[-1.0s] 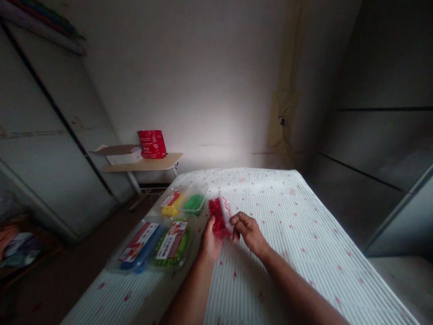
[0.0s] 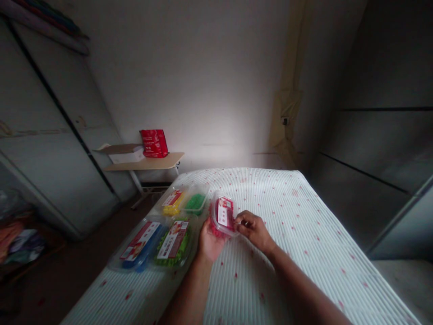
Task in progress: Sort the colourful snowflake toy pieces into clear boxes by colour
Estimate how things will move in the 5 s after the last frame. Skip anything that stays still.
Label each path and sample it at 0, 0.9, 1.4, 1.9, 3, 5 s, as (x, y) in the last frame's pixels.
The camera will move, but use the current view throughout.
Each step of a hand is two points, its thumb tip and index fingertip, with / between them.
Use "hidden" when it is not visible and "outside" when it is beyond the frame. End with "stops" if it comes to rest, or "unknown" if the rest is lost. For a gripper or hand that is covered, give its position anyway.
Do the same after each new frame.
clear plastic box: (222, 219) (239, 223) (245, 228) (245, 236) (222, 227) hidden
clear lid with label: (225, 215) (239, 220) (245, 226) (245, 234) (229, 219) (253, 209)
bunch of red snowflake pieces: (222, 220) (241, 225) (247, 228) (247, 235) (223, 228) hidden
left hand: (213, 217)/(221, 212) (216, 219)/(223, 211) (226, 230)/(230, 218) (225, 231)/(229, 212) (228, 223)/(211, 207) unknown
right hand: (236, 226)/(237, 226) (256, 206)/(258, 210) (260, 204)/(259, 208) (254, 207)/(253, 210) (234, 233)/(238, 227) (255, 209)/(256, 214)

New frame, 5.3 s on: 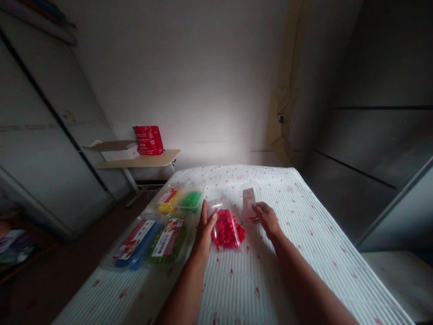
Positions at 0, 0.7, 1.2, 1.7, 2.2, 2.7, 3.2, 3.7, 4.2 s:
clear plastic box: hidden (228, 231) (231, 241) (230, 244) (216, 230) (219, 222) (222, 219) (226, 211) (286, 192)
clear lid with label: (250, 204) (249, 200) (242, 197) (243, 200) (249, 198) (249, 208) stops
bunch of red snowflake pieces: hidden (240, 236) (243, 243) (246, 251) stops
right hand: (253, 205)/(253, 209) (254, 204)/(256, 211) (252, 207)/(249, 205) (254, 208)/(250, 205) (258, 207)/(254, 202) (256, 219)/(253, 210) (242, 218)/(237, 212) (249, 215)/(241, 204) (300, 203)/(298, 197)

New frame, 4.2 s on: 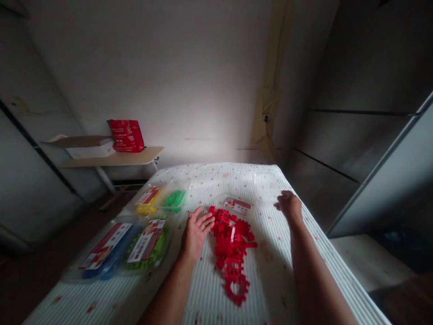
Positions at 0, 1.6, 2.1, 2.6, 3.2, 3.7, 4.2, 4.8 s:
clear lid with label: (237, 205) (236, 202) (250, 205) (277, 226) (308, 251) stops
clear plastic box: (145, 246) (145, 246) (145, 246) (145, 246) (145, 246) (145, 246) (183, 239) (196, 234)
clear lid with label: (145, 241) (145, 241) (145, 241) (145, 241) (145, 241) (145, 241) (190, 229) (202, 226)
bunch of lime green snowflake pieces: (145, 249) (145, 249) (145, 249) (145, 249) (145, 249) (145, 249) (182, 241) (195, 234)
left hand: (192, 213)/(201, 207) (203, 217)/(203, 213) (203, 217)/(201, 213) (204, 219)/(203, 215) (186, 252)/(190, 243) (138, 307)/(147, 302) (153, 261)/(169, 253) (195, 226)/(189, 216)
right hand: (281, 198)/(279, 193) (245, 214)/(240, 212) (268, 205)/(264, 203) unknown

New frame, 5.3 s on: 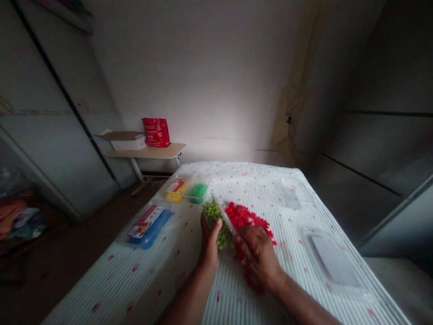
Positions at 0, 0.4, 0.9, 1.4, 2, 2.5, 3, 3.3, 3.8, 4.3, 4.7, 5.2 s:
clear plastic box: (218, 224) (218, 224) (221, 225) (230, 218) (242, 214) (228, 208) (217, 214) (222, 219) (225, 216) (231, 209) (267, 189) (266, 188)
clear lid with label: (224, 217) (224, 217) (239, 216) (255, 209) (263, 199) (264, 193) (255, 204) (249, 209) stops
bunch of lime green snowflake pieces: (217, 224) (217, 224) (222, 226) (235, 218) (249, 229) (252, 248) stops
right hand: (240, 238)/(239, 244) (242, 241)/(239, 249) (254, 230)/(252, 231) (274, 216)/(274, 210) (280, 217)/(274, 210) (284, 214)/(281, 207) (274, 215)/(275, 209) (269, 217)/(269, 215) (263, 228)/(256, 224) (254, 224)/(252, 224) (273, 191)/(273, 192) (263, 207)/(261, 202)

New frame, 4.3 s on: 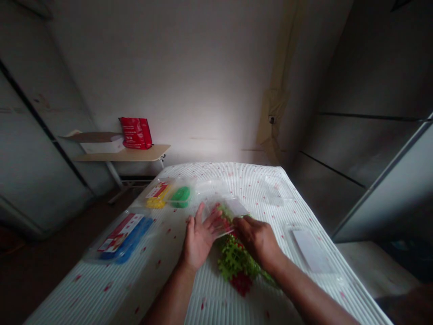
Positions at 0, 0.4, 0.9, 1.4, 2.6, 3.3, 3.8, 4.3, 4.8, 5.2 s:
clear plastic box: (213, 211) (251, 189) stops
clear lid with label: (236, 208) (236, 208) (236, 208) (235, 208) (309, 245) (312, 249) stops
small clear plastic tub: (181, 195) (181, 195) (181, 195) (181, 195) (181, 195) (181, 195) (181, 194) (180, 201) (179, 220) (178, 220)
plain clear lid: (181, 190) (181, 190) (181, 190) (181, 190) (181, 190) (181, 190) (181, 190) (180, 197) (178, 216) (178, 215)
bunch of bright green snowflake pieces: (181, 196) (181, 196) (181, 196) (181, 196) (181, 196) (181, 196) (182, 195) (180, 202) (179, 221) (178, 221)
left hand: (191, 214)/(203, 203) (189, 213)/(197, 203) (190, 213)/(198, 204) (192, 214)/(200, 205) (191, 215)/(197, 207) (188, 207)/(180, 197) (187, 202)/(181, 198) (183, 212)/(181, 209) (173, 241)/(152, 225) (182, 231)/(158, 214)
right hand: (237, 224)/(235, 224) (257, 190)/(257, 191) (247, 206)/(246, 201) (236, 217)/(237, 219) (301, 262)/(301, 262) (235, 239)/(233, 225) (243, 203)/(243, 191) (247, 203)/(247, 194) (230, 222)/(233, 214) (226, 228)/(226, 218)

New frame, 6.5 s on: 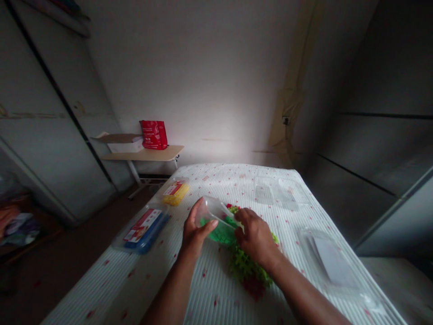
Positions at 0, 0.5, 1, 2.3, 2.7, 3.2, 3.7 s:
small clear plastic tub: (219, 225) (222, 228) (224, 228) (236, 219) (247, 217) (244, 208) (238, 202)
plain clear lid: (222, 214) (230, 213) (235, 212) (262, 195) (263, 201) (265, 201) (262, 196)
bunch of bright green snowflake pieces: (222, 232) (226, 231) (229, 230) (235, 225) (253, 234) (258, 238) (258, 238)
left hand: (215, 220)/(203, 200) (219, 229)/(203, 205) (223, 234)/(206, 208) (243, 229)/(244, 190) (251, 229)/(258, 188) (247, 230)/(253, 183) (238, 219)/(230, 175)
right hand: (242, 230)/(235, 223) (246, 225)/(245, 221) (250, 224)/(245, 225) (278, 219)/(277, 227) (276, 222)/(274, 230) (273, 222)/(271, 230) (275, 218)/(273, 224)

